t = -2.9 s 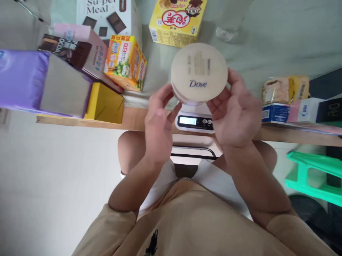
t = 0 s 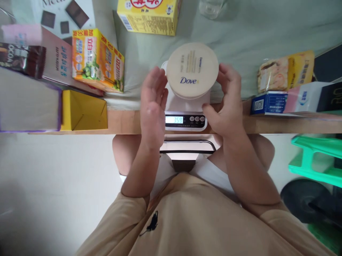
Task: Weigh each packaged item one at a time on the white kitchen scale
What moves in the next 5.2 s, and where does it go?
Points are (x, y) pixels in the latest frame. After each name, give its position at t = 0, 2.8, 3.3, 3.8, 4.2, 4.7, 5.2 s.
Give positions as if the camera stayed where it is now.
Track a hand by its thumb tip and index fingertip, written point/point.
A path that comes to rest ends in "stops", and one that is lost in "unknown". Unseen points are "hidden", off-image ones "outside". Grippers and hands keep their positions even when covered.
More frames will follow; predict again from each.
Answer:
cream Dove jar: (192, 73) (256, 72) stops
purple tissue pack: (28, 100) (28, 100) (28, 100) (1, 102) (74, 123) (188, 80) (192, 74)
left hand: (155, 97)/(161, 69) (94, 142)/(124, 123) unknown
right hand: (202, 107)/(216, 66) (212, 153)/(214, 136) (106, 163)/(95, 152) (20, 154)/outside (89, 184)/(80, 136) (202, 122)/(215, 84) (215, 117)/(225, 91)

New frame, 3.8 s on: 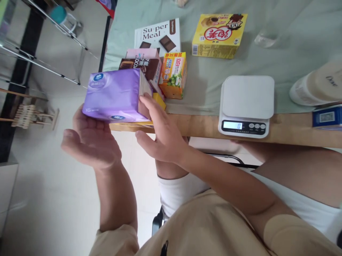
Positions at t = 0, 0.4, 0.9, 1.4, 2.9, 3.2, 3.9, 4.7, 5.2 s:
purple tissue pack: (118, 95) (181, 112) (270, 85) (269, 81) (268, 80) (261, 82) outside outside outside
left hand: (27, 137)/(91, 102) (151, 188)/(153, 135) (260, 109)/(249, 90) (229, 100)/(222, 94) (243, 117)/(245, 89) (237, 120)/(235, 89) outside outside (202, 129)/(228, 115)
right hand: (134, 132)/(135, 97) (207, 159)/(220, 114) (296, 118)/(309, 86) (295, 118)/(302, 96) (293, 114)/(291, 95) (273, 121)/(285, 97) (339, 127)/outside (317, 148)/outside (209, 174)/(198, 150)

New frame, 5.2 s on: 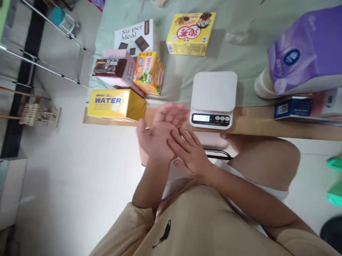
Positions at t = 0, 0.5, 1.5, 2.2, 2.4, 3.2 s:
yellow WATER box: (116, 104) (115, 107) (216, 74) (226, 73) stops
left hand: (140, 119)/(174, 108) (76, 118)/(82, 112) (173, 106)/(179, 87) (171, 114)/(167, 94) (174, 128)/(176, 131) (176, 118)/(179, 131)
right hand: (172, 162)/(164, 141) (130, 133)/(135, 110) (254, 113)/(267, 66) (248, 117)/(264, 87) (251, 139)/(248, 124) (212, 142)/(204, 144)

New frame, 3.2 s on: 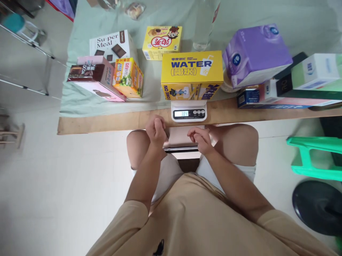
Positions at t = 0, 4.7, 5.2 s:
yellow WATER box: (192, 74) hidden (276, 36)

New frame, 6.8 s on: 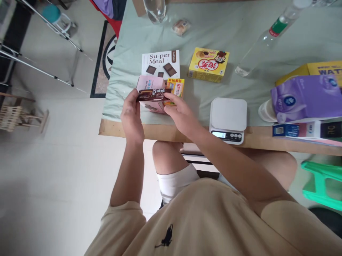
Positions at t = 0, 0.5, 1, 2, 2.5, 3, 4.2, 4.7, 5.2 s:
brown cocoa snack packet: (153, 95) (232, 115) (230, 113) (230, 113) (225, 114) (249, 126) (268, 134) (275, 131) (280, 135)
left hand: (130, 104)/(136, 91) (226, 124)/(229, 113) (201, 139)/(199, 132) (192, 151)/(189, 152) (195, 153)/(191, 145) (194, 153)/(191, 144) (197, 155)/(194, 146) (196, 154)/(193, 145) unknown
right hand: (161, 106)/(160, 95) (243, 126)/(235, 117) (264, 141)/(254, 134) (256, 153)/(249, 150) (230, 120)/(222, 111) (245, 132)/(244, 123) (255, 144)/(254, 140) (258, 145)/(258, 134) (226, 163)/(220, 152)

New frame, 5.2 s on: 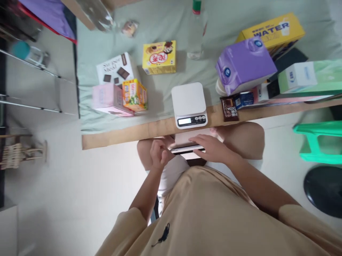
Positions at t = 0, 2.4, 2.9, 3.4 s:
pink carton: (110, 100) (191, 85) stops
right hand: (194, 148)/(188, 139) (215, 104)/(213, 81) (187, 168)/(178, 150) (182, 176)/(170, 156)

